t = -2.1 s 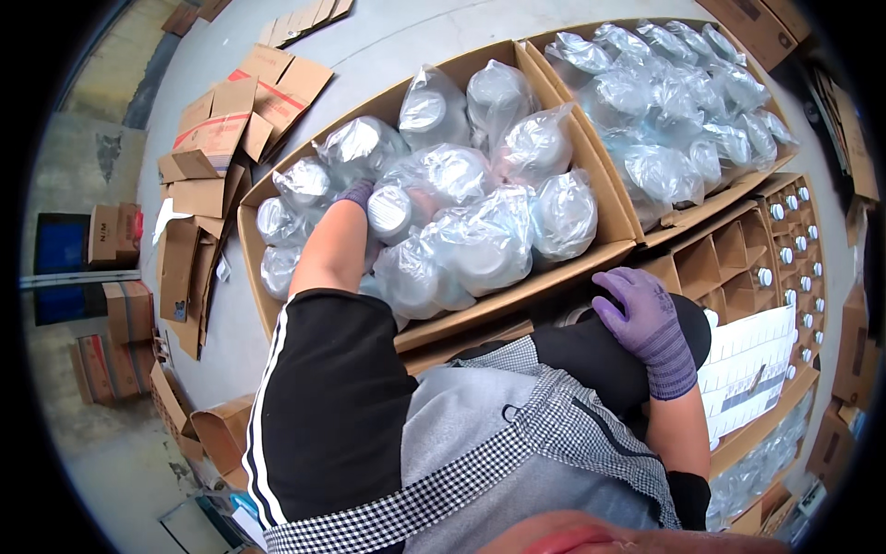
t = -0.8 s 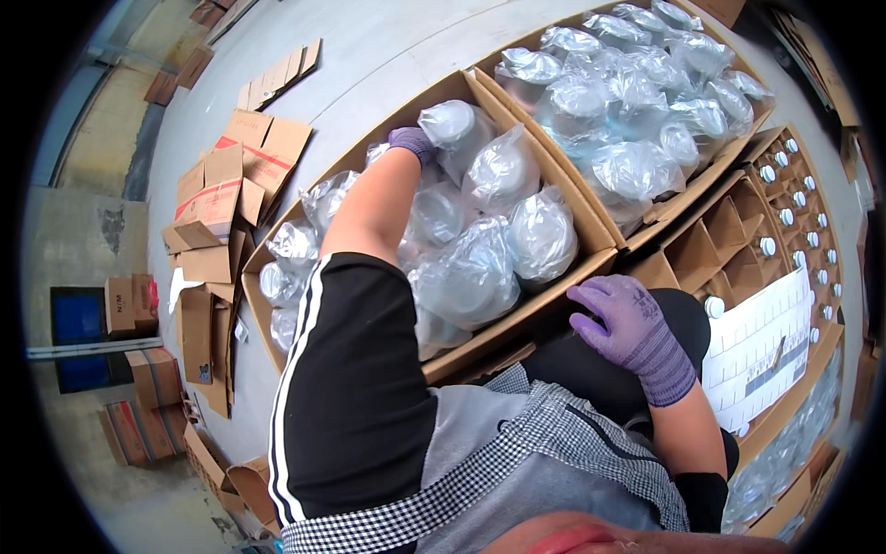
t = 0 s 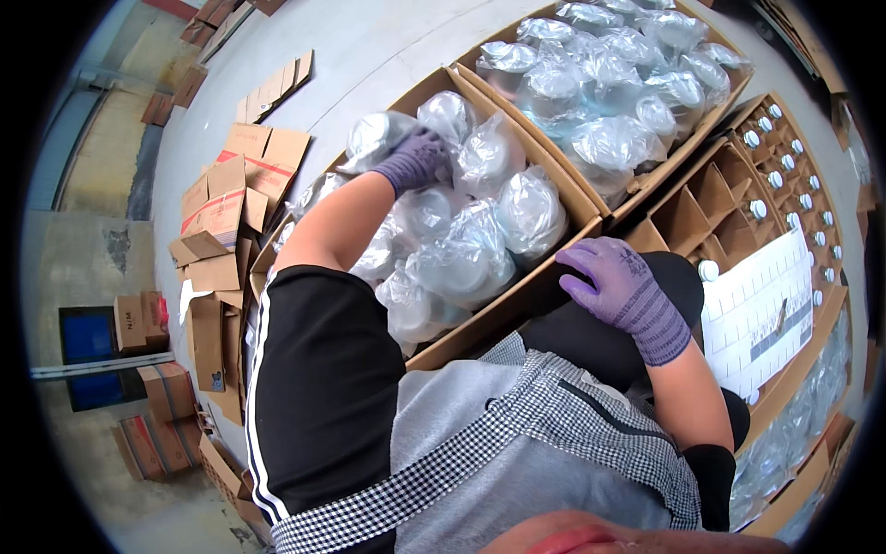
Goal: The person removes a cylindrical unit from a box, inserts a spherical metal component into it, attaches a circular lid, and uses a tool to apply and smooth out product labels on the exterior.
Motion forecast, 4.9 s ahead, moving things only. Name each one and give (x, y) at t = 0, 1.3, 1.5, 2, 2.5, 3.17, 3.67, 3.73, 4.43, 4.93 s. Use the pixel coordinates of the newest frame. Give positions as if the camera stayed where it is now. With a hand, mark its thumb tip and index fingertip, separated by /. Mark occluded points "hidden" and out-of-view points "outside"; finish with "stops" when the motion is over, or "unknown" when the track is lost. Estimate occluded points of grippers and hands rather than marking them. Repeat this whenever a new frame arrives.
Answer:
cream cylindrical thermos shell in plastic bag: (383, 143) (727, 451) (712, 416) (720, 404) (740, 453) stops
gray circular lid: hidden (796, 431) (783, 397) (781, 378) (816, 440) (801, 479) (842, 316) (834, 313) (836, 322) (806, 351)
white label sheet: (759, 312) (759, 312) (759, 312) (759, 312) (759, 312) (759, 312) (759, 312) (759, 312) (759, 312) (781, 321)
left hand: (425, 172)/(434, 161) (747, 397)/(769, 345) (778, 357)/(792, 314) (797, 319)/(773, 352) (784, 479)/(812, 429) (763, 503)/(782, 486) (841, 304)/(834, 301) (831, 317)/(823, 309) (821, 360)/(831, 318) (780, 289)/(808, 276)
right hand: (565, 283)/(564, 257) (761, 480)/(818, 441) (730, 470)/(734, 406) (731, 467)/(760, 444) (786, 455)/(821, 372) (786, 482)/(826, 405) (830, 337)/(862, 316) (808, 327)/(845, 304) (832, 330)/(823, 305) (793, 350)/(810, 335)

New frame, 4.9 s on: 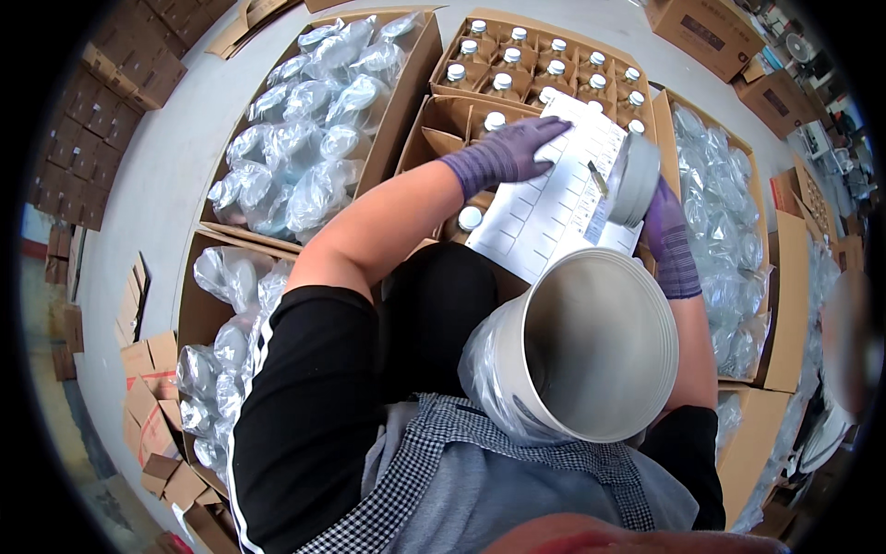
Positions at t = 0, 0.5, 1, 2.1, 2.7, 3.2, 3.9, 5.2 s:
cream cylindrical thermos shell in plastic bag: (574, 353) (574, 353) (574, 353) (567, 371) (537, 365) (537, 365) (544, 348) (541, 374)
gray circular lid: (633, 180) (576, 221) hidden (670, 265) (579, 205) (604, 128) (627, 276) (635, 242)
shiny silver thermos liner: (491, 129) (496, 117) (730, 223) (587, 291) (570, 300) (565, 295) hidden hidden
white label sheet: (556, 191) (569, 166) stops
left hand: (550, 164)/(570, 123) (517, 83)/(506, 64) (627, 370)/(635, 130) (589, 327)/(636, 226) (557, 342)/(616, 251) (553, 47)/(563, 41) (580, 355)/(606, 255) (665, 293)/(637, 262)
right hand: (621, 193)/(631, 162) (572, 193)/(568, 177) (843, 205)/(790, 96) (620, 345)/(646, 329) (566, 241)/(563, 207) (693, 174)/(663, 151) (651, 217)/(616, 214) (594, 188)/(567, 192)

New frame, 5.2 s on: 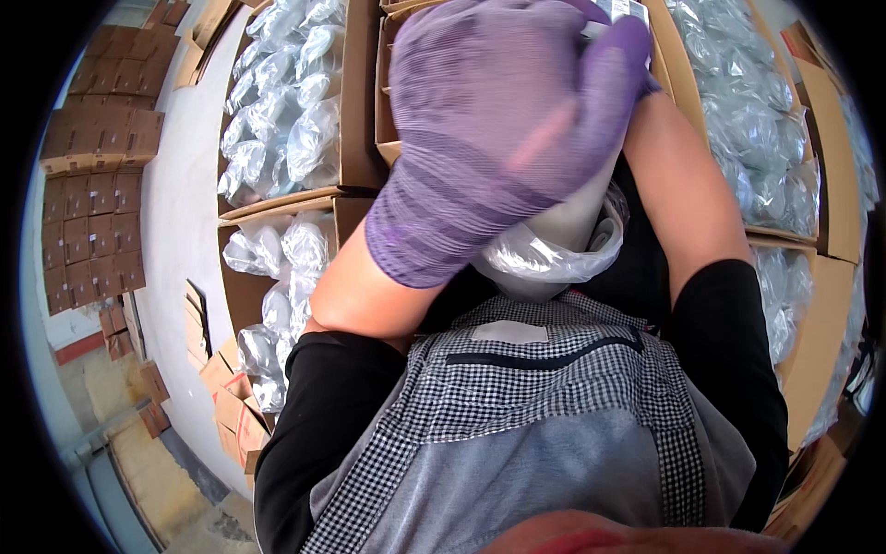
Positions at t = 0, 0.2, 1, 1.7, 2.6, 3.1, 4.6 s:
cream cylindrical thermos shell in plastic bag: (561, 229) (548, 239) (544, 185) (506, 199) (525, 193) (542, 195) (515, 210)
gray circular lid: (592, 30) (590, 35) (581, 51) (484, 81) (544, 59) (586, 71) (527, 77)
left hand: (632, 48)/(595, 41) (573, 36)/(551, 48) (573, 38)/(557, 61) (395, 10)/(465, 35) (526, 122)/(491, 39) (518, 66)/(520, 29) (477, 45)/(508, 33)
right hand: (544, 11)/(513, 23) (513, 4)/(479, 21) (599, 12)/(544, 13) (563, 52)/(515, 52) outside/(515, 23) (556, 11)/(516, 27) (542, 19)/(514, 11)

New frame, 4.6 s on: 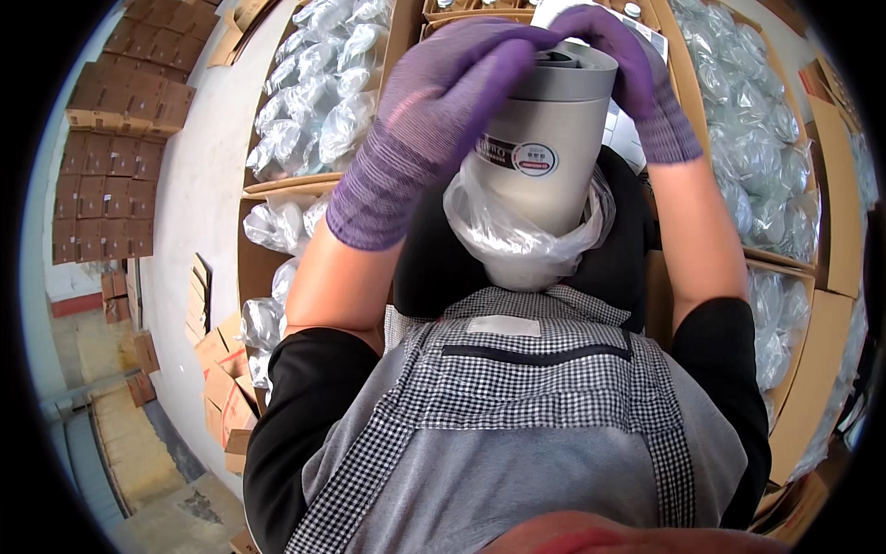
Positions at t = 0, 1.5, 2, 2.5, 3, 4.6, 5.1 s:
cream cylindrical thermos shell in plastic bag: (537, 180) (543, 239) (497, 205) (551, 148) (561, 163) (567, 168) (568, 206)
gray circular lid: (556, 69) (634, 163) (572, 141) (560, 62) (602, 65) (572, 56) (601, 84)
small metal blade tool: hidden (572, 71) (586, 44) (599, 18) (605, 152) hidden hidden
left hand: (522, 45)/(546, 42) (625, 136)/(633, 133) (472, 65)/(525, 27) (551, 105)/(539, 62) (585, 48)/(581, 59) (486, 31)/(550, 47) (567, 115)/(563, 59)
right hand: (575, 37)/(553, 28) (676, 179)/(654, 116) (646, 15)/(645, 7) (602, 31)/(595, 34) (608, 166)/(611, 158) (631, 72)/(608, 37) (633, 10)/(599, 17)

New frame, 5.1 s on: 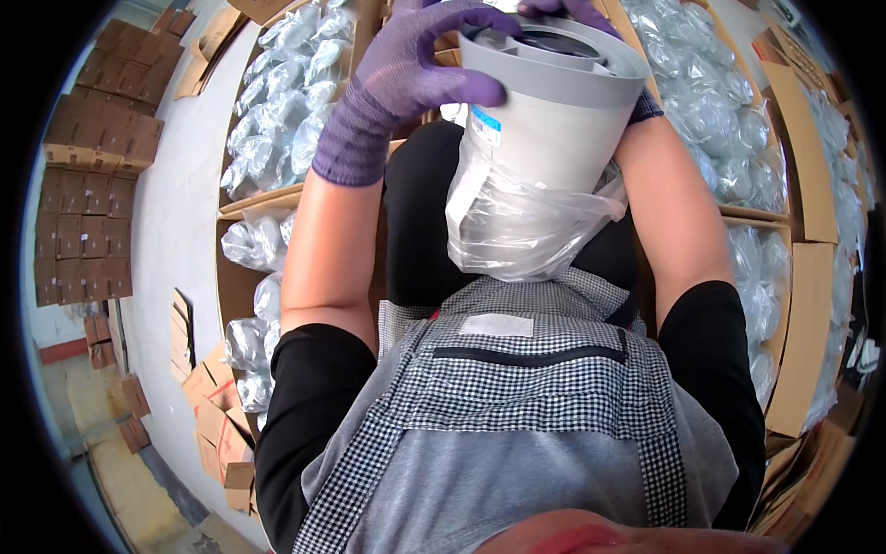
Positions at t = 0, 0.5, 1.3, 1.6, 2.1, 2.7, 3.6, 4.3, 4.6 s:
cream cylindrical thermos shell in plastic bag: (537, 166) (506, 146) (506, 149) (500, 149) (485, 159) (477, 173) stops
gray circular lid: (554, 58) (525, 37) (551, 49) (541, 50) (545, 43) (545, 37) (543, 40) (554, 43) (552, 43)
small metal blade tool: hidden (563, 116) (560, 153) (568, 147) hidden hidden (475, 96) (488, 102) (488, 100)
blue and white barcode sticker: (485, 125) (534, 111) (531, 108) (523, 105) (528, 104) (534, 101) (531, 104) (540, 105) (538, 106)
left hand: (525, 78)/(517, 36) (550, 46)/(492, 44) (538, 35)/(481, 42) (532, 32)/(478, 42) (536, 30)/(492, 43) (523, 21)/(496, 32) (516, 20)/(491, 33) (521, 20)/(496, 32) (525, 18)/(498, 28)
right hand: outside/(547, 4) (592, 119)/(576, 116) (573, 129)/(567, 132) (564, 130)/(557, 144) (596, 93)/(570, 67) (591, 72)/(549, 61) (594, 65)/(558, 53) (593, 75)/(560, 58) (598, 73)/(563, 61)

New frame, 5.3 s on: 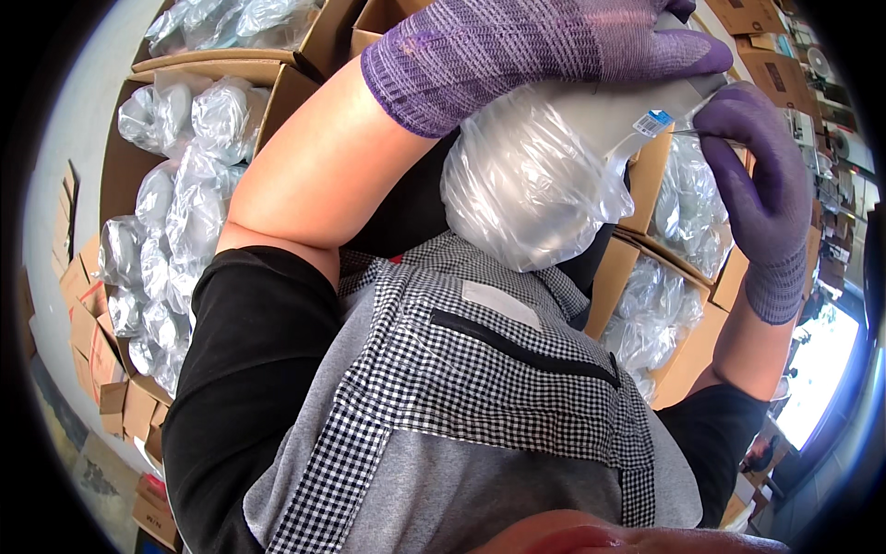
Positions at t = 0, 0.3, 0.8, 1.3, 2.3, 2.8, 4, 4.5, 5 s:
cream cylindrical thermos shell in plastic bag: (554, 155) (550, 153) (549, 153) (546, 154) (545, 155) (540, 154) (568, 126) (575, 105) (577, 97)
gray circular lid: (707, 83) (704, 74) (703, 74) (704, 75) (695, 30) (688, 22) (669, 51) (607, 1) outside
small metal blade tool: (687, 133) (674, 167) (662, 168) (658, 174) (654, 167) (664, 174) hidden hidden hidden
blue and white barcode sticker: (652, 123) (643, 117) (645, 117) (640, 118) (640, 120) hidden (685, 171) (591, 155) (597, 161)
left hand: (723, 62)/(649, 19) (721, 56)/(652, 20) (716, 48)/(645, 13) (713, 46)/(651, 13) (711, 50)/(654, 10) (718, 52)/(656, 7) (683, 48)/(650, 12) outside outside
right hand: (694, 156)/(699, 117) (663, 143)/(665, 98) (668, 144)/(659, 101) (677, 154)/(654, 101) (673, 145)/(656, 100) (677, 150)/(649, 98) (684, 180)/(692, 168) (582, 147)/(583, 156) (636, 93)/(627, 97)

